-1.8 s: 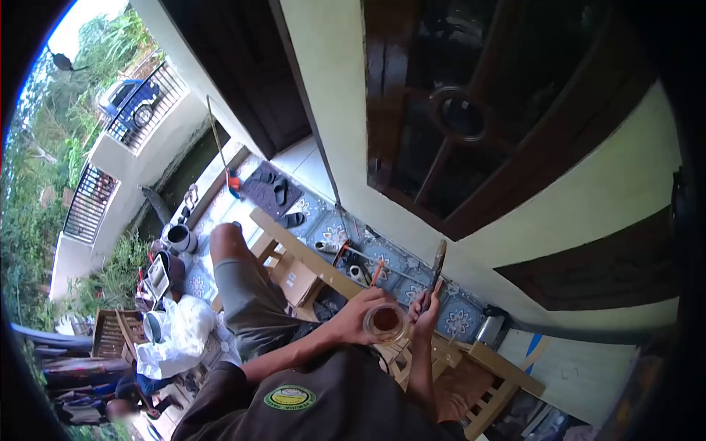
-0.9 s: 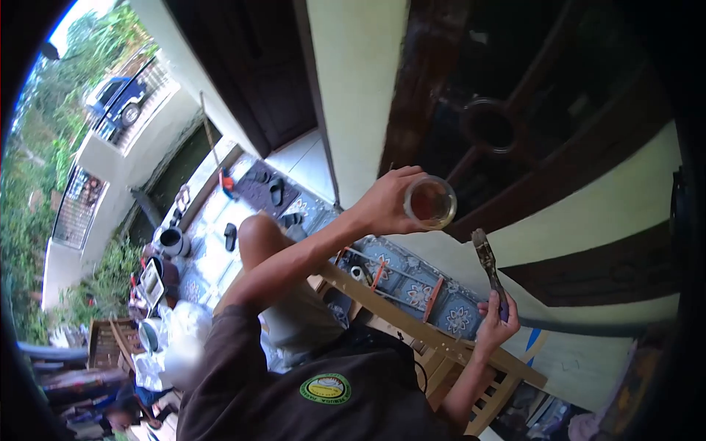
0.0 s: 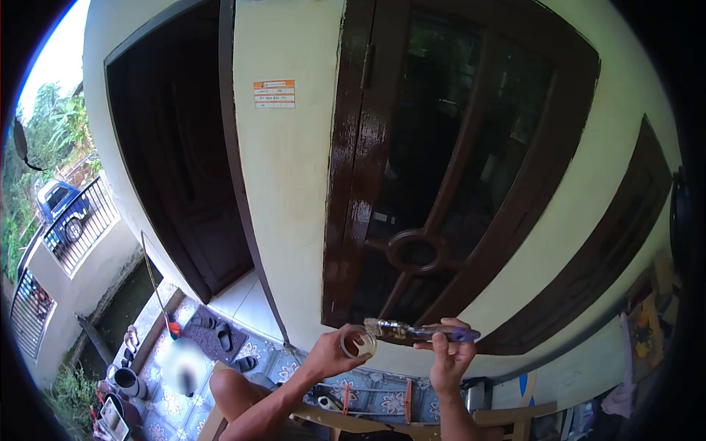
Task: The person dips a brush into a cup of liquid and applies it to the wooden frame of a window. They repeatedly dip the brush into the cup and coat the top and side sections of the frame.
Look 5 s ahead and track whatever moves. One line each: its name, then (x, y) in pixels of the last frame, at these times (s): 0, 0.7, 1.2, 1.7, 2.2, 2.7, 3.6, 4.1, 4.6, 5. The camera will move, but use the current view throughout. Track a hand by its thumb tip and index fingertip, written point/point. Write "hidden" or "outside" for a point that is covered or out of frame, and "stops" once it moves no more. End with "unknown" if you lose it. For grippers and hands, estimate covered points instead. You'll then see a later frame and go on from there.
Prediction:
clear plastic cup of brown varnish: (359, 344) (347, 347) (333, 358) (377, 377) (381, 382) (380, 378) (375, 370) (371, 365) (365, 363) (364, 360)
paintbrush with purple handle: (420, 332) (400, 341) (359, 371) (409, 380) (406, 376) (402, 374) (413, 365) (425, 357) (401, 348) (419, 337)
left hand: (370, 357)/(361, 334) (361, 355)/(352, 330) (344, 363)/(334, 338) (380, 394)/(378, 361) (389, 392)/(387, 361) (387, 388)/(384, 360) (385, 379)/(381, 352) (385, 379)/(376, 348) (384, 374)/(370, 343) (384, 372)/(371, 347)
right hand: (437, 333)/(440, 322) (405, 343)/(414, 330) (361, 377)/(375, 360) (416, 379)/(425, 366) (405, 380)/(417, 365) (396, 380)/(408, 366) (411, 369)/(426, 353) (452, 348)/(461, 331) (428, 341)/(422, 339) (428, 339)/(414, 345)

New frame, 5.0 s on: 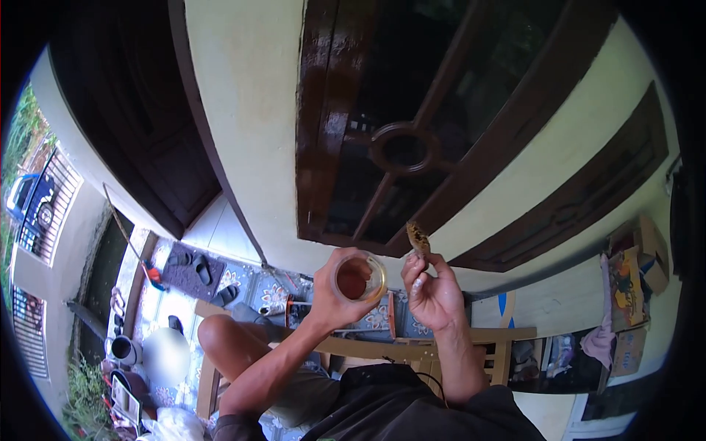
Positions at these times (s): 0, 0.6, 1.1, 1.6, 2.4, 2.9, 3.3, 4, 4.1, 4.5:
clear plastic cup of brown varnish: (359, 279) (349, 273) (297, 261) (278, 244) (276, 245) (279, 241) (278, 244) stops
paintbrush with purple handle: (421, 247) (435, 205) outside outside outside outside outside outside outside (373, 5)
left hand: (384, 293)/(366, 262) (372, 284)/(352, 255) (324, 270)/(302, 244) (305, 251)/(281, 225) (302, 251)/(278, 224) (303, 250)/(283, 227) (301, 253)/(280, 228) stops
right hand: (431, 250)/(417, 257) (448, 219)/(434, 219) (481, 2)/outside outside outside outside outside outside outside (379, 22)/(363, 8)

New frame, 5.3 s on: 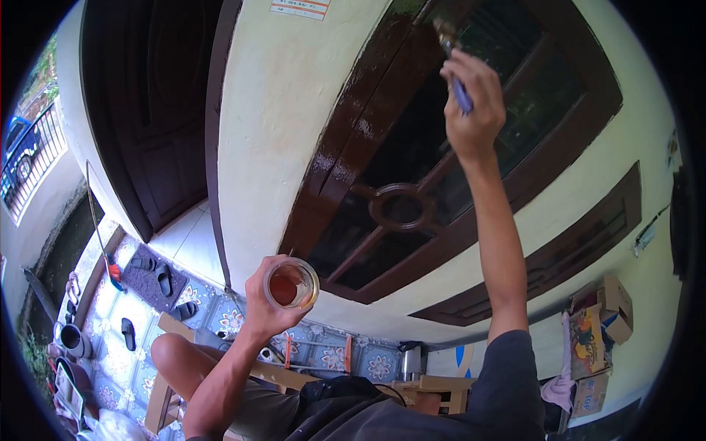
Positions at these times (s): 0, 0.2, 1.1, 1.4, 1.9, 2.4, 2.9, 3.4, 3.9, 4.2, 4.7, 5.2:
clear plastic cup of brown varnish: (290, 284) (289, 285) (285, 286) (288, 286) (285, 284) (286, 283) (287, 284) (283, 286) (284, 284) (285, 282) (280, 278) (269, 276)
paintbrush with purple handle: (452, 64) (449, 70) (416, 75) (433, 67) (457, 31) (472, 41) (424, 85) (470, 53) (451, 79) (446, 76) (511, 74) (521, 60)
left hand: (314, 296)/(296, 262) (311, 297)/(295, 269) (309, 298)/(290, 270) (311, 298)/(292, 269) (310, 297)/(292, 268) (312, 295)/(292, 267) (312, 295)/(293, 267) (309, 295)/(289, 266) (311, 293)/(291, 269) (313, 291)/(292, 263) (306, 284)/(286, 262) (298, 281)/(275, 260)
right hand: (449, 70)/(450, 64) (446, 76)/(446, 67) (413, 88)/(410, 81) (427, 77)/(422, 68) (441, 32)/(450, 29) (462, 39)/(470, 36) (419, 99)/(412, 92) (461, 63)/(465, 55) (441, 92)/(448, 83) (436, 91)/(442, 84) (523, 80)/(528, 82) (526, 62)/(530, 64)

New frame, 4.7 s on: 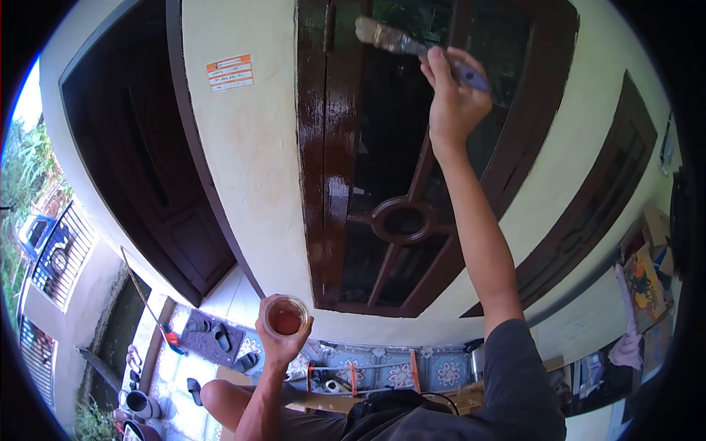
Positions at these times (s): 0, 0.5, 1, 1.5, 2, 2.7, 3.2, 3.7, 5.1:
clear plastic cup of brown varnish: (286, 318) (275, 317) stops
paintbrush with purple handle: (421, 52) (427, 31) (408, 57) (423, 59) (402, 78) (429, 93) (437, 52) (413, 42) (404, 76)
left hand: (310, 318)/(289, 303) (303, 317)/(278, 303) (302, 316)/(275, 301) (298, 318)/(273, 304) (298, 319)/(273, 305) (295, 318)/(268, 302) stops
right hand: (435, 51)/(445, 50) (432, 29)/(440, 29) (410, 53)/(418, 53) (432, 58)/(440, 56) (406, 75)/(413, 74) (443, 102)/(449, 93) (445, 49)/(451, 42) (416, 50)/(421, 38) (406, 90)/(407, 79)

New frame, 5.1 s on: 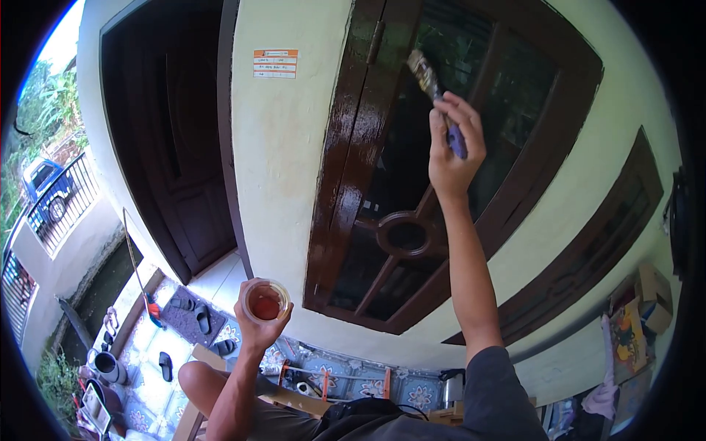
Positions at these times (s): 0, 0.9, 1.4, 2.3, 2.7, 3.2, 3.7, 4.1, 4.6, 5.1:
clear plastic cup of brown varnish: (267, 302) (269, 305) (270, 320) (277, 318) (274, 319) (274, 319) (273, 314) (259, 307) (229, 289) (222, 287)
paintbrush with purple handle: (437, 99) (317, 200) (255, 315) (275, 286) (304, 267) (304, 271) (316, 263) (427, 62) (413, 29) outside
left hand: (292, 306)/(268, 285) (291, 309)/(272, 288) (291, 326)/(267, 294) (296, 326)/(275, 294) (295, 327)/(272, 295) (293, 326)/(272, 297) (294, 323)/(273, 291) (283, 314)/(264, 289) (255, 295)/(234, 269) (246, 294)/(226, 267)
right hand: (436, 112)/(439, 103) (333, 185)/(342, 143) (258, 326)/(245, 301) (275, 278)/(272, 252) (316, 236)/(309, 230) (318, 244)/(315, 238) (326, 245)/(319, 251) (474, 65)/(471, 62) outside (397, 1)/outside

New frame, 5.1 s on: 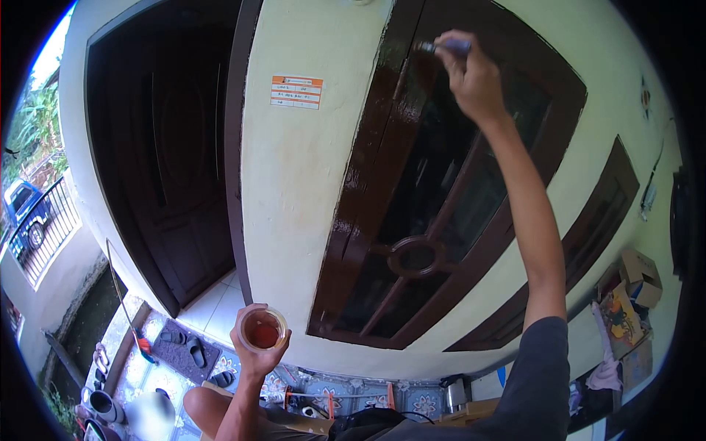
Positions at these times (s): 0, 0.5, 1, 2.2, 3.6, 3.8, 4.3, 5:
clear plastic cup of brown varnish: (263, 330) (266, 328) (272, 328) (282, 326) stops
paintbrush with purple handle: (443, 46) (466, 8) (445, 42) (459, 49) hidden (460, 44) (469, 46) (482, 48)
left hand: (290, 333)/(265, 308) (295, 331)/(268, 305) (302, 331)/(276, 307) (309, 330)/(283, 305) stops
right hand: (442, 49)/(448, 38) outside (443, 48)/(448, 36) (466, 45)/(473, 36) (474, 12)/(481, 7) (463, 50)/(468, 42) (458, 4)/outside (465, 35)/(472, 33)

